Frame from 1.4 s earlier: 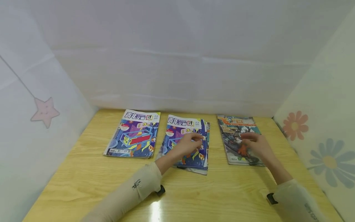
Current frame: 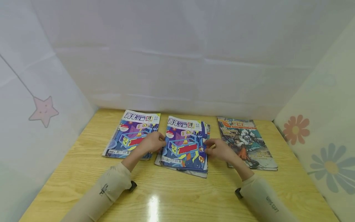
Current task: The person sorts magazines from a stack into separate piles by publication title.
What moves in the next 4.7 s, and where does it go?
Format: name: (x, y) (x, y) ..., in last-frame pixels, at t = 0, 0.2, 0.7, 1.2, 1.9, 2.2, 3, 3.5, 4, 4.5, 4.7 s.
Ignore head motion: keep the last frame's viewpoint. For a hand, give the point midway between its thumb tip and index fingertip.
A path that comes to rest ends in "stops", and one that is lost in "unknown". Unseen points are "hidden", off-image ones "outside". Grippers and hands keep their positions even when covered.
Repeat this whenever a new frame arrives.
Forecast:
purple illustrated magazine: (183, 141) (184, 141) (186, 141) (189, 140) (182, 134) (177, 130) (153, 130) (136, 133) stops
left hand: (161, 141) (162, 140) (166, 138) (168, 137) (160, 130) (155, 127) (130, 126) (114, 131) (112, 130) (119, 125) (130, 127)
right hand: (200, 147) (200, 147) (200, 148) (201, 142) (199, 134) (192, 132) (169, 132) (153, 132) (152, 131) (170, 132) (175, 134)

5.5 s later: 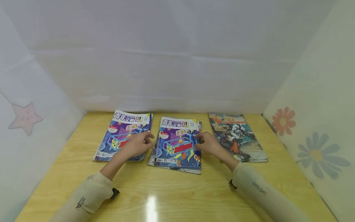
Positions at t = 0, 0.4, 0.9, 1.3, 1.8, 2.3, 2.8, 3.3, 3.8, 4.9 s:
purple illustrated magazine: (176, 141) (176, 141) (180, 140) (179, 137) (178, 132) (189, 133) (196, 134) (181, 132) (159, 132) (126, 134)
left hand: (149, 141) (154, 142) (159, 135) (158, 136) (155, 130) (163, 132) (170, 132) (155, 130) (134, 129) (102, 132)
right hand: (190, 142) (191, 144) (192, 143) (192, 137) (192, 132) (204, 130) (211, 131) (197, 130) (175, 128) (143, 130)

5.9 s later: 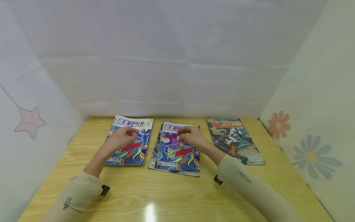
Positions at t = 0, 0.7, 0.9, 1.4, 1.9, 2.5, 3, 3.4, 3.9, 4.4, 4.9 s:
purple illustrated magazine: (179, 146) (179, 146) (179, 145) (179, 145) (181, 143) (180, 134) (164, 136) (150, 135) (134, 136) (127, 138) (127, 140)
left hand: (134, 135) (154, 142) (156, 143) (156, 141) (160, 141) (155, 134) (139, 135) (125, 135) (109, 136) (105, 138) (103, 136)
right hand: (174, 134) (191, 144) (192, 145) (194, 146) (194, 145) (191, 131) (179, 133) (166, 132) (150, 133) (144, 134) (153, 135)

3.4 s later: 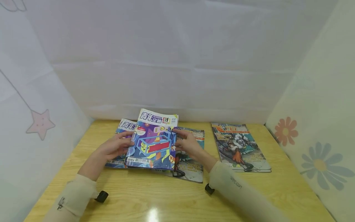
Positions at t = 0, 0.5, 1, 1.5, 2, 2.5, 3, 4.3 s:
purple illustrated magazine: (154, 139) (138, 139) (132, 141) stops
left hand: (130, 138) (115, 138) (110, 140) (109, 138) (128, 137) (150, 144) (157, 146) (160, 137)
right hand: (169, 136) (154, 136) (148, 138) (157, 139) (170, 143) (193, 152) (195, 154) (195, 149)

